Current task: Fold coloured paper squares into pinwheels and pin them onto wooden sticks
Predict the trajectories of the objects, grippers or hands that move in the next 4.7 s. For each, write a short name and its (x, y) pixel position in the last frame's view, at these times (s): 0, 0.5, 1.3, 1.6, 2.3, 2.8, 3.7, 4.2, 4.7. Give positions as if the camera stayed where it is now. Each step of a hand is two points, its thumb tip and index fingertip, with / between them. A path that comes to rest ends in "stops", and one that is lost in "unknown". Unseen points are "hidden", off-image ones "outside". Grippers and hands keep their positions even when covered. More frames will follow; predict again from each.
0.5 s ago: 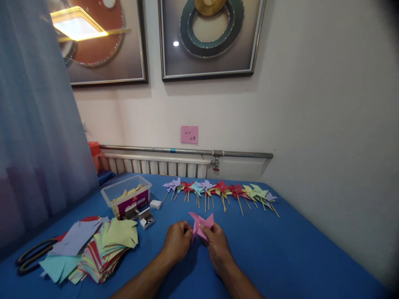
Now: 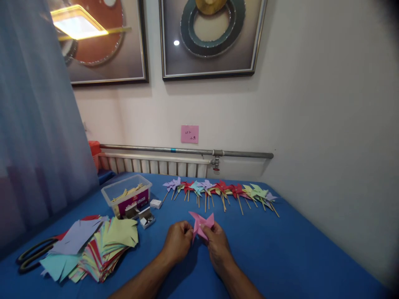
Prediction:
pink paper pinwheel on a wooden stick: (201, 224) (201, 224) (206, 214) (199, 206) (209, 209) (207, 207) (204, 202) (240, 188) (247, 188)
left hand: (189, 230)/(192, 237) (191, 230)/(192, 236) (194, 236)/(194, 238) (198, 228)/(191, 231) (196, 234)/(195, 237) (192, 232)/(194, 239) (195, 234)/(197, 239) (199, 243)/(199, 247) (198, 245)/(200, 249)
right hand: (199, 223)/(200, 220) (199, 222)/(200, 220) (212, 212)/(211, 216) (196, 221)/(196, 225) (199, 222)/(202, 230) (196, 224)/(199, 231) (200, 225)/(200, 230) (250, 204)/(246, 207) (255, 201)/(252, 206)

